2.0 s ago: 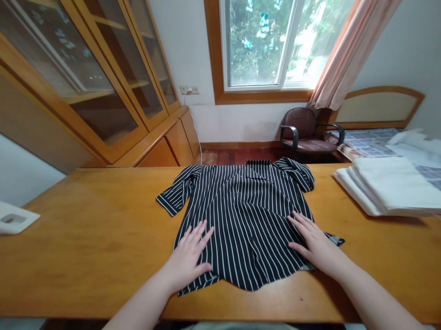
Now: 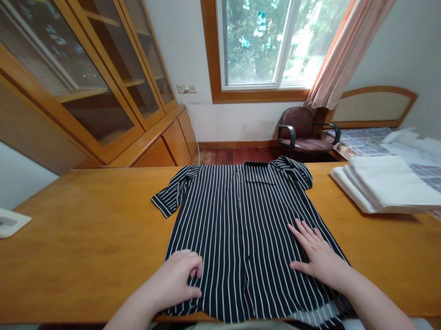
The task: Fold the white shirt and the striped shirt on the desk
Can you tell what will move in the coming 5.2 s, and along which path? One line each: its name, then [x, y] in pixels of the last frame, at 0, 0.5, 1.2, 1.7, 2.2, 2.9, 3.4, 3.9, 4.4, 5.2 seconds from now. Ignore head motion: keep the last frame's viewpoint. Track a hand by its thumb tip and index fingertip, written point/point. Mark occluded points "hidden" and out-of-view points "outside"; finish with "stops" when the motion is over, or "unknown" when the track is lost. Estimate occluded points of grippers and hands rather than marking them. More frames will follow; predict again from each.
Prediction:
black shirt with white stripes: [243, 225] [245, 229] [246, 233] [246, 231] [244, 231] [244, 236] [243, 241] stops
left hand: [198, 296]/[196, 280] [205, 283]/[190, 299] [225, 198]/[224, 186] [228, 198]/[223, 185] [228, 202]/[222, 188] [227, 211]/[221, 196] unknown
right hand: [291, 261]/[289, 226] [294, 255]/[296, 241] [292, 245]/[305, 253] [281, 223]/[288, 223] [265, 196]/[271, 184] [267, 205]/[273, 191] [269, 212]/[276, 197] [272, 222]/[279, 205] [267, 213]/[274, 203] [248, 209]/[254, 193]

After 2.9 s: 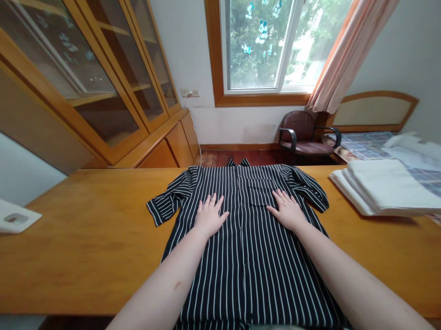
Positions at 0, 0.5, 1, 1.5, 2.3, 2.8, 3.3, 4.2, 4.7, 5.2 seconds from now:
right hand: [268, 206]/[274, 192] [269, 213]/[276, 198] [272, 224]/[279, 207] [268, 214]/[275, 204] [249, 210]/[255, 195] [250, 209]/[255, 194] unknown

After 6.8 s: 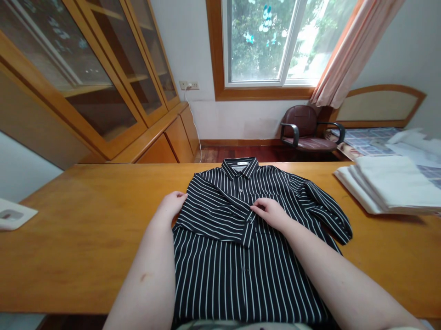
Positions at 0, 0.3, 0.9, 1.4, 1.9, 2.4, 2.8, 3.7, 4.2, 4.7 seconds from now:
black shirt with white stripes: [244, 242] [243, 242] [243, 240] [242, 241] [243, 241] [243, 241] [243, 241] [233, 240] [230, 239] [229, 237]
left hand: [187, 196]/[186, 198] [183, 196]/[184, 198] [211, 196]/[206, 186] [215, 199]/[210, 185] [224, 207]/[220, 192] unknown
right hand: [252, 207]/[254, 212] [252, 208]/[251, 207] [251, 213]/[246, 207] [249, 214]/[244, 210] [250, 211]/[245, 208] [256, 204]/[252, 200] [306, 193]/[320, 193] [310, 207]/[310, 201] [312, 185]/[319, 190] [327, 191]/[324, 189]

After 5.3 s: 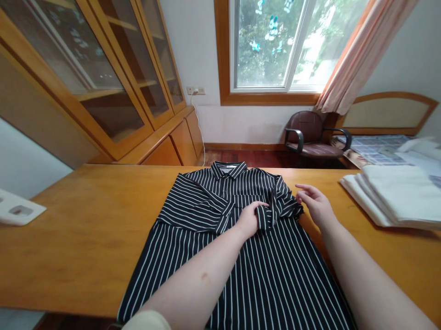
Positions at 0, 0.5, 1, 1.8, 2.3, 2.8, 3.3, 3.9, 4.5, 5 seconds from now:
left hand: [267, 215]/[268, 205] [243, 195]/[247, 196] unknown
right hand: [298, 193]/[295, 186] [289, 206]/[289, 193] [299, 212]/[295, 209] [289, 208]/[296, 217] [296, 220]/[299, 215] [297, 219]/[295, 213] [293, 221]/[294, 218] [294, 222]/[293, 218] [287, 206]/[283, 201] [283, 204]/[281, 198]

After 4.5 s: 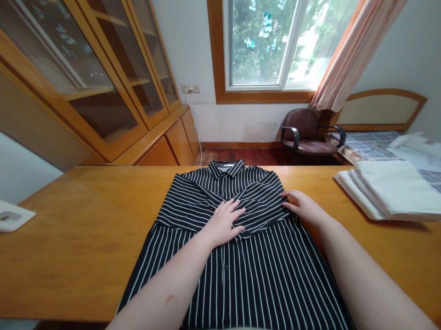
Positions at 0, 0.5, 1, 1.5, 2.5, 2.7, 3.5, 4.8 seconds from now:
left hand: [245, 229]/[247, 210] [244, 225]/[245, 207] [244, 228]/[245, 209] [245, 228]/[246, 208] [221, 205]/[218, 208] [220, 207]/[220, 211] [181, 180]/[172, 176] [176, 177]/[178, 183]
right hand: [283, 203]/[280, 198] [280, 201]/[278, 195] [256, 199]/[253, 188] [265, 181]/[273, 172] [280, 173]/[279, 169] [274, 175]/[278, 172] [272, 177]/[281, 168] [280, 176]/[279, 180]

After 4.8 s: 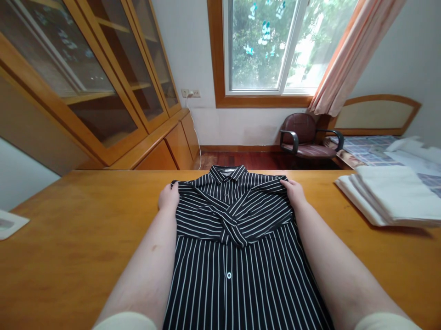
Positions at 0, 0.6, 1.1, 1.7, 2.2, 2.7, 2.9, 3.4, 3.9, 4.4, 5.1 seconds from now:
black shirt with white stripes: [231, 249] [230, 251] [233, 254] [242, 250] [242, 255] [241, 255] [241, 250] [244, 251] [243, 251] [244, 255] [245, 256]
left hand: [176, 182]/[178, 188] [179, 184]/[179, 184] [190, 215]/[191, 204] [189, 190]/[188, 188] [183, 199]/[183, 208] [191, 205]/[190, 204] [190, 199]/[191, 198] [185, 199]/[185, 190] [183, 203]/[181, 207] [171, 205]/[174, 203] [171, 211]/[173, 207]
right hand: [281, 181]/[280, 185] [285, 180]/[285, 184] [277, 208]/[276, 208] [299, 189]/[298, 188] [303, 187]/[299, 196] [287, 197]/[288, 201] [290, 194]/[286, 194] [298, 195]/[300, 188] [294, 195]/[298, 202] [309, 199]/[309, 202] [303, 201]/[308, 200]

